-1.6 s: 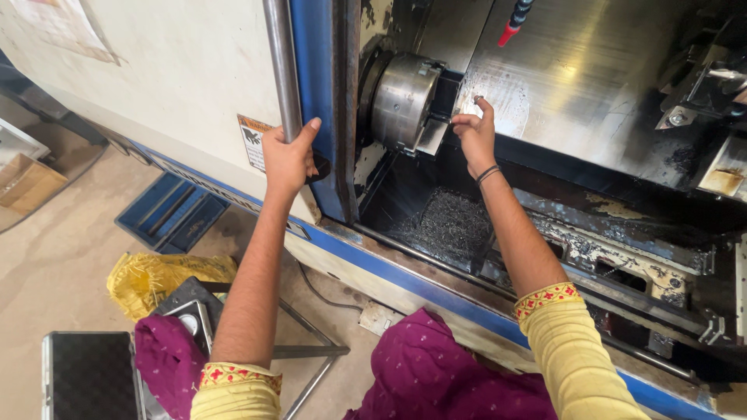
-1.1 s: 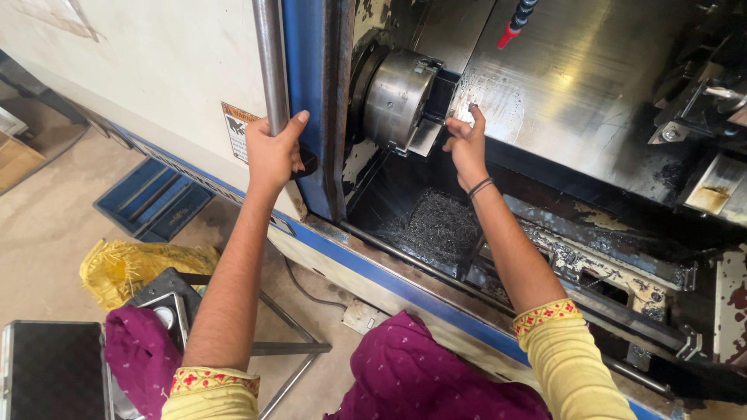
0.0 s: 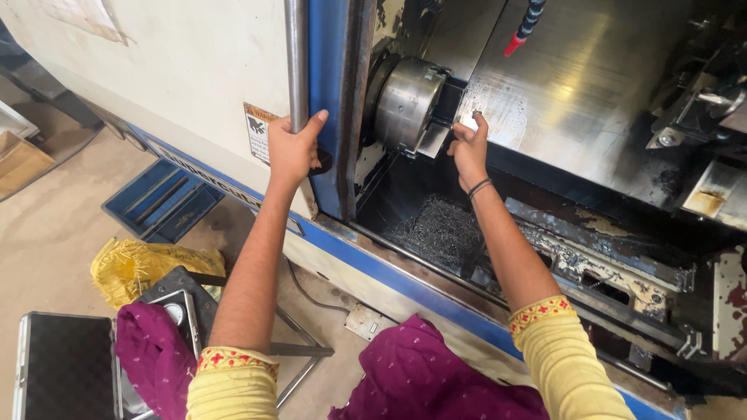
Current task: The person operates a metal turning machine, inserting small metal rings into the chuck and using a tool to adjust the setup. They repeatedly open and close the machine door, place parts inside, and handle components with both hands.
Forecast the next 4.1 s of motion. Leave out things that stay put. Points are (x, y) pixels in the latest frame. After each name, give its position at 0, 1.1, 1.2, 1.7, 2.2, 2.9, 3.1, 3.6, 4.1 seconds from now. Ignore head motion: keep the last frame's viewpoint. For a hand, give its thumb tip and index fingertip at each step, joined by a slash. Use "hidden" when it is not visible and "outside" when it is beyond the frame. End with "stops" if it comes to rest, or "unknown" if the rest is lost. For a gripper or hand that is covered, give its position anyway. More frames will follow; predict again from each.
blue sliding machine door: (327, 93) (334, 107) (335, 107) (317, 83) (341, 100) (526, 147) (569, 152) (595, 181) (582, 253)
small machined metal ring: (476, 114) (522, 135) (532, 147) (650, 236) outside outside outside outside outside
left hand: (324, 113)/(310, 138) (324, 115)/(309, 142) (324, 114)/(309, 140) (317, 116)/(310, 135) (382, 148)/(369, 167) (707, 341)/(678, 321) outside outside outside
right hand: (456, 146)/(476, 115) (506, 143)/(520, 135) (511, 155)/(528, 147) (650, 290)/(647, 233) outside outside unknown

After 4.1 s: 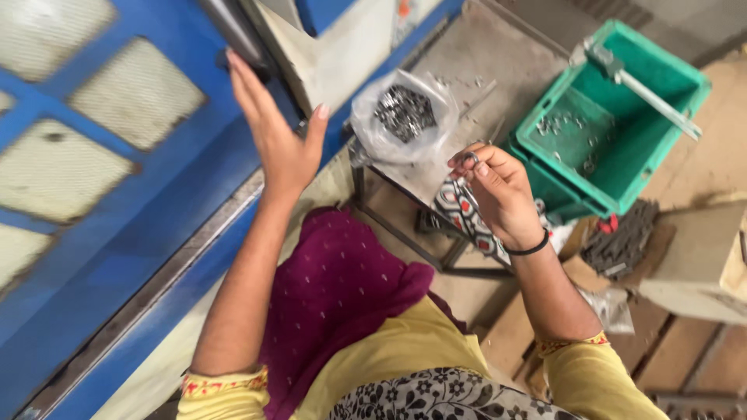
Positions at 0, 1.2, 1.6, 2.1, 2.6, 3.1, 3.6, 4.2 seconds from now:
blue sliding machine door: (88, 152) (175, 165) stops
small machined metal ring: (468, 159) hidden hidden (508, 218) (501, 213) (500, 212) (503, 219) (434, 232)
red, white and black patterned cloth: (467, 216) (467, 216) (480, 195) (482, 195) (479, 194) (480, 194) (482, 196) (488, 195)
left hand: (328, 101)/(237, 61) (400, 225)/(408, 223) (401, 223)/(410, 221) (401, 223)/(410, 221) (401, 223)/(410, 222) (401, 222)/(410, 221) (403, 222)/(411, 220) (415, 229)/(423, 223)
right hand: (481, 165)/(470, 167) (449, 258)/(453, 243) (488, 233)/(503, 213) (503, 221)/(511, 218) (499, 221)/(502, 205) (500, 213)/(502, 210) (507, 224)/(506, 215) (447, 237)/(446, 232)

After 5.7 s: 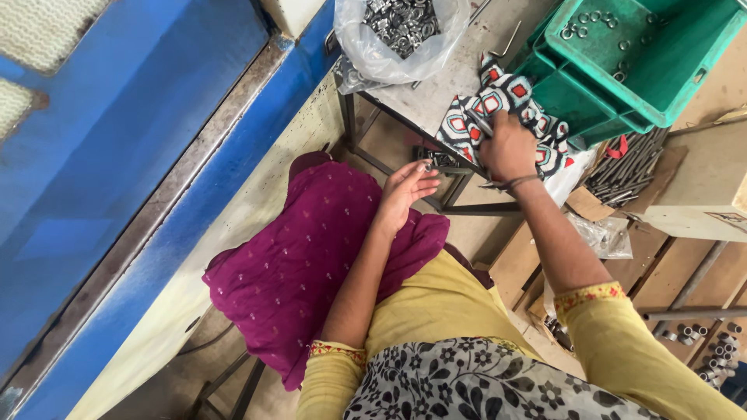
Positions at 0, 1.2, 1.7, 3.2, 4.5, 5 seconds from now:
small machined metal ring: (431, 165) (284, 258) (292, 258) (297, 256) (307, 254) (299, 259)
cylindrical steel plug gauge: (480, 123) (292, 254) (292, 260) stops
left hand: (420, 167)/(429, 163) (282, 267)/(280, 253) (295, 266)/(287, 252) (292, 258)/(299, 253) (308, 257)/(308, 251) (286, 264)/(300, 251)
right hand: (492, 139)/(498, 123) (300, 254)/(289, 246) (304, 257)/(292, 252) (306, 256)/(293, 252) (313, 259)/(292, 255) (307, 261)/(298, 255)

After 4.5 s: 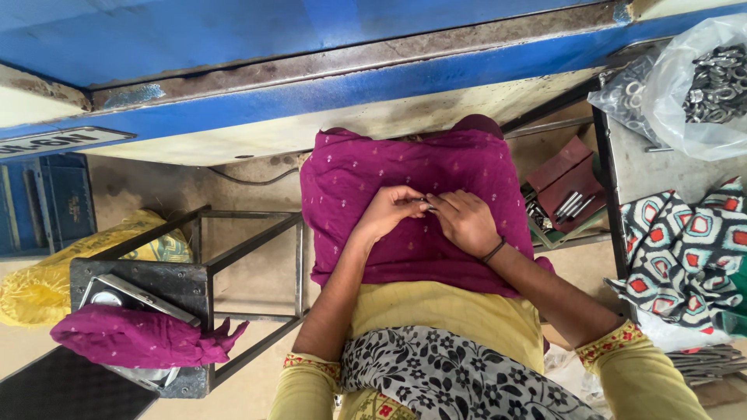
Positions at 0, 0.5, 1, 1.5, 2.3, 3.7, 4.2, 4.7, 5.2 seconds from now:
small machined metal ring: (425, 202) (423, 201) (417, 207) (417, 196) (422, 205) (459, 202) (610, 246) hidden hidden
cylindrical steel plug gauge: (433, 207) (434, 205) (432, 208) (429, 198) (432, 202) (496, 217) (651, 269) outside outside
left hand: (424, 205)/(426, 201) (413, 195)/(428, 196) (414, 203)/(423, 200) (412, 197)/(419, 190) (421, 204)/(423, 199) (455, 199)/(462, 197) (618, 244)/(623, 243) (699, 272)/(698, 269) (681, 259)/(681, 257)
right hand: (437, 213)/(429, 195) (436, 211)/(440, 200) (443, 214)/(441, 203) (446, 207)/(439, 198) (443, 209)/(435, 204) (481, 219)/(496, 214) (613, 253)/(609, 247) outside (720, 293)/(731, 287)

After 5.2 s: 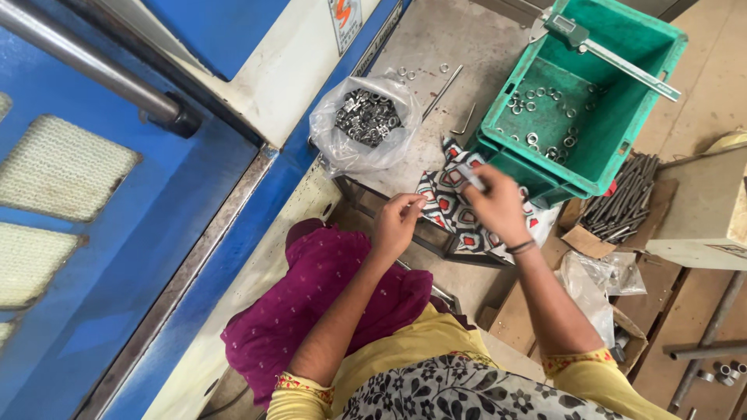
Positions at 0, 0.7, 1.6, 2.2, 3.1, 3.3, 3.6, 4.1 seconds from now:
cylindrical steel plug gauge: (470, 177) (386, 176) stops
red, white and black patterned cloth: (465, 208) (477, 193) (464, 198) (476, 195) stops
left hand: (422, 203)/(424, 199) (414, 208)/(411, 207) (437, 224)/(442, 202) (380, 202)/(392, 191) (315, 243)/(320, 221) (301, 231)/(339, 215) (251, 262)/(268, 222) (264, 268)/(286, 247)
right hand: (470, 188)/(471, 178) (444, 180)/(441, 167) (467, 188)/(468, 188) (387, 220)/(377, 200) (320, 246)/(315, 238) (321, 262)/(305, 256) (308, 248)/(294, 228) (272, 328)/(251, 294)

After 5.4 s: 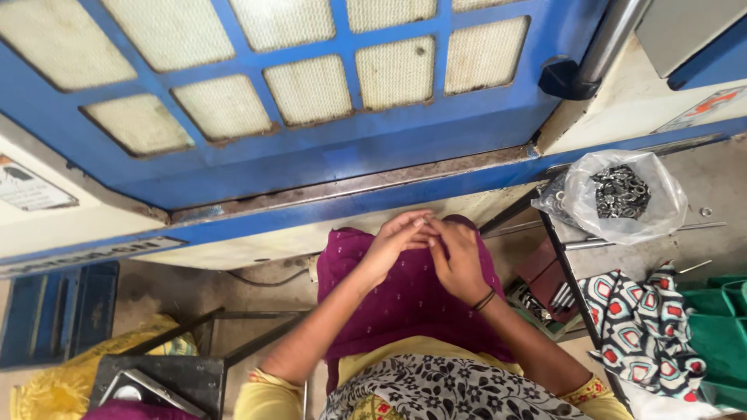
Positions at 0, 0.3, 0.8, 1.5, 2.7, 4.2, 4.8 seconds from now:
left hand: (417, 220)/(430, 214) (412, 221)/(422, 221) (426, 227)/(438, 236) (485, 240)/(495, 243) (465, 233)/(475, 237) (468, 234)/(479, 240) (455, 231)/(468, 234)
right hand: (432, 242)/(429, 217) (432, 245)/(432, 227) (471, 238)/(461, 231) (641, 232)/(643, 224) (617, 181)/(610, 180) (591, 186)/(587, 181) (595, 188)/(591, 183)

